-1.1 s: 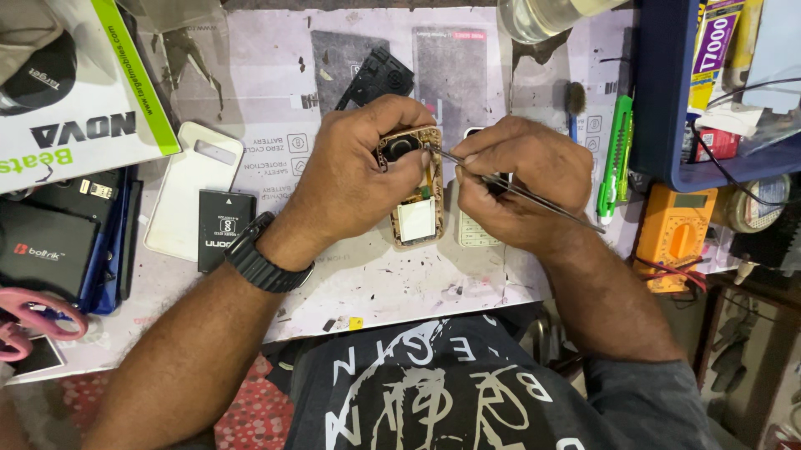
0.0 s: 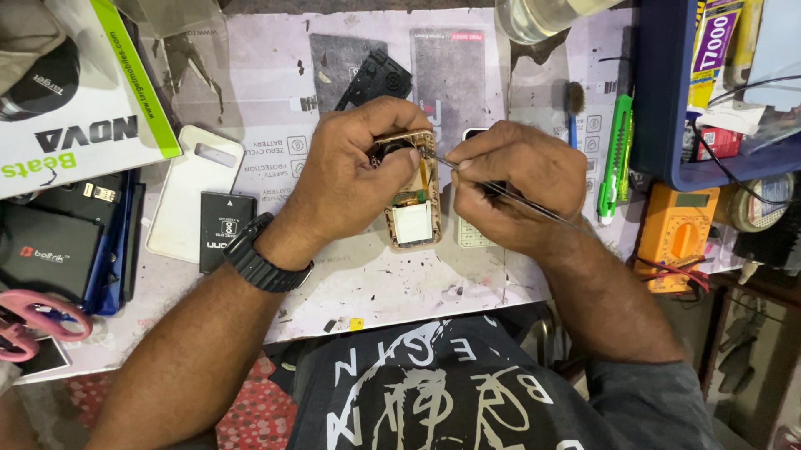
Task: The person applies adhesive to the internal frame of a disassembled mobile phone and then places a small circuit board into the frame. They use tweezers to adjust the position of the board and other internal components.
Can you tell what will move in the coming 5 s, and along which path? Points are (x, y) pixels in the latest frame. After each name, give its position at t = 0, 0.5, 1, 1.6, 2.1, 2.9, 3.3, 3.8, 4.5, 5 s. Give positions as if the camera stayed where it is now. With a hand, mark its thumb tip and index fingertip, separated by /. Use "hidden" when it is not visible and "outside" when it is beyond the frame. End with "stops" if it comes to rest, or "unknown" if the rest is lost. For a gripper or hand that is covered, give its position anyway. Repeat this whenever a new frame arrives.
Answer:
long metal tweezers: (511, 193) (508, 210) (536, 193) (532, 188) (539, 146) (533, 137) (529, 137) (531, 140) (529, 140) (547, 141)
left hand: (410, 154)/(426, 132) (412, 155)/(424, 144) (408, 157)/(420, 150) (401, 148)/(408, 149) (411, 146)/(421, 132) (402, 150)/(424, 120) stops
right hand: (454, 169)/(473, 165) (449, 178)/(472, 179) (473, 170)/(499, 157) (472, 162)/(498, 154) (473, 149)/(488, 131) (467, 142)/(478, 127) (466, 138)/(478, 128) (467, 140)/(479, 131) (468, 140)/(479, 131) (486, 137)/(504, 127)

